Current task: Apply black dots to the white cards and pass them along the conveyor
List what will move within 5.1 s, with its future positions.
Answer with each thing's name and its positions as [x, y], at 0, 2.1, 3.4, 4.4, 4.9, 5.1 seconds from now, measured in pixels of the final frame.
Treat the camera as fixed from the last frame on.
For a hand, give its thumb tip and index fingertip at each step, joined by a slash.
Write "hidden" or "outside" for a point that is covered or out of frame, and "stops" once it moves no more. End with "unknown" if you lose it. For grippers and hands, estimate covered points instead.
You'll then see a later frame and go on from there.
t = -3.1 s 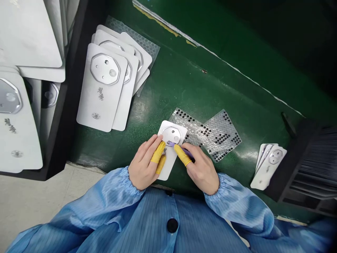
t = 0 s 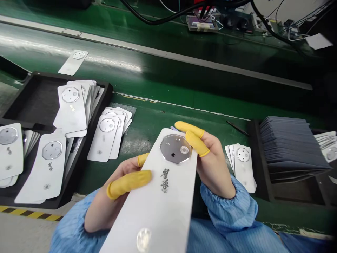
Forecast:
white card with octagonal camera plate: [161, 197] [127, 196] [158, 178] [148, 149] stops
purple tweezers: [174, 134] [174, 134] hidden [179, 124] [158, 144] [157, 145]
left hand: [154, 169]/[167, 163] [178, 146]/[197, 140] [167, 144]/[160, 114] [139, 152]/[137, 160] [141, 149]/[140, 156] [141, 149]/[141, 155]
right hand: [184, 135]/[176, 124] [209, 177]/[229, 162] [197, 131]/[190, 121] [180, 125]/[178, 124] [167, 153]/[156, 147] [165, 154]/[156, 147]

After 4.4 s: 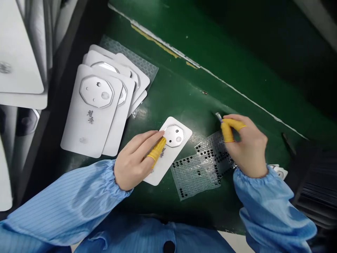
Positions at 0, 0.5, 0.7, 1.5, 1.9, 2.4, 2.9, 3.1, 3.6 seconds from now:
white card with octagonal camera plate: [167, 150] [167, 150] [166, 150] [168, 150] [167, 149] [165, 148] [162, 152] [158, 173] [166, 223]
purple tweezers: [227, 125] [189, 153] [184, 152] [186, 154] [186, 155] [244, 136] [285, 213] stops
clear sheet of black dots: [195, 174] [195, 174] [195, 174] [195, 174] [195, 174] [195, 174] [195, 174] [195, 174] [206, 183]
left hand: [152, 152]/[149, 169] [157, 150]/[155, 161] [156, 150]/[156, 160] [158, 151]/[158, 158] [156, 151]/[157, 160] [155, 151]/[165, 150] [159, 147]/[162, 125] [161, 167]/[157, 123] [176, 224]/[175, 201]
right hand: [225, 125]/[221, 120] [196, 166]/[183, 155] [192, 165]/[180, 152] [188, 160]/[177, 156] [188, 160]/[179, 160] [222, 130]/[208, 123] [178, 136]/[180, 130] [194, 155]/[194, 141] [201, 210]/[199, 210]

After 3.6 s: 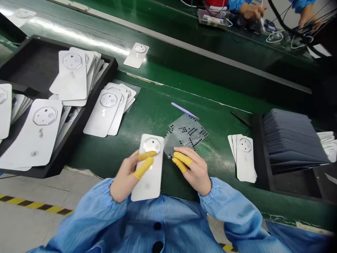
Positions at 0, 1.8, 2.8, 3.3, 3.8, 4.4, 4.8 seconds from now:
white card with octagonal camera plate: [149, 167] [85, 235] [188, 217] [193, 202] [176, 173] [173, 168] [173, 168]
clear sheet of black dots: [178, 143] hidden hidden [172, 135] stops
right hand: [177, 160]/[172, 154] [173, 158]/[174, 147] unknown

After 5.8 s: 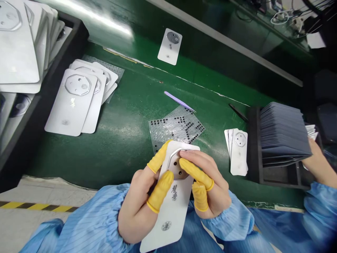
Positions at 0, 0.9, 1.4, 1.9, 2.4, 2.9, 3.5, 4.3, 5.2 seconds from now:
white card with octagonal camera plate: [173, 193] [151, 172] [131, 145] [135, 145] [137, 146] [138, 145] [135, 144] hidden hidden
purple tweezers: [179, 101] [179, 101] [181, 94] [153, 127] [153, 129] [152, 124] [174, 98] stops
left hand: [180, 181]/[187, 163] [157, 147]/[159, 127] [127, 132]/[129, 129] [129, 145]/[134, 143] [130, 148]/[136, 141] [131, 148]/[133, 144] [133, 146]/[135, 134] unknown
right hand: [197, 188]/[184, 165] [188, 138]/[178, 127] [181, 95]/[179, 94] [161, 133]/[145, 132] [156, 135]/[147, 132] [160, 130]/[147, 130] [154, 121]/[150, 121] unknown

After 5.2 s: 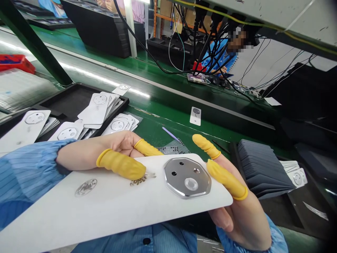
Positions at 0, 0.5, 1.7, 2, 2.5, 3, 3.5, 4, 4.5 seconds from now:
white card with octagonal camera plate: [134, 193] [140, 170] [146, 160] [146, 160] [147, 161] [145, 161] [144, 159] stops
purple tweezers: [172, 136] [172, 136] [152, 146] [153, 147] [156, 147] [155, 144] stops
left hand: [142, 178]/[170, 174] [149, 161]/[155, 149] [137, 158]/[139, 156] [137, 158]/[139, 156] [137, 157]/[134, 163] [137, 157]/[137, 160] [137, 158]/[140, 154] [138, 158]/[140, 150] [138, 159]/[137, 158]
right hand: [212, 157]/[190, 138] [196, 136]/[193, 127] [157, 148]/[148, 147] [157, 148]/[152, 151] [159, 147]/[153, 152] [160, 146]/[150, 150] [163, 147]/[154, 150] [157, 148]/[150, 149] [156, 149]/[149, 153]

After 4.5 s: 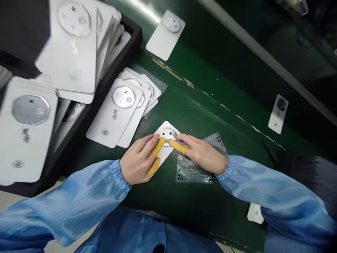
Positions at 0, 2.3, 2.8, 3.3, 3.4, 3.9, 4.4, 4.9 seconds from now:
white card with octagonal camera plate: [161, 148] outside [276, 228] [275, 216] stops
white card with octagonal camera plate: [278, 113] outside outside [148, 187] [157, 197] [190, 212] [181, 207] [155, 223]
purple tweezers: [182, 143] [209, 121] stops
clear sheet of black dots: [195, 166] [195, 166] [195, 166] [193, 166] [196, 163] [199, 170] [197, 173] [200, 172]
right hand: [185, 151]/[174, 152] outside outside [200, 184]/[199, 179] [205, 182]/[202, 178] [209, 199]/[206, 194] [204, 194]/[194, 191] [205, 189]/[204, 191]

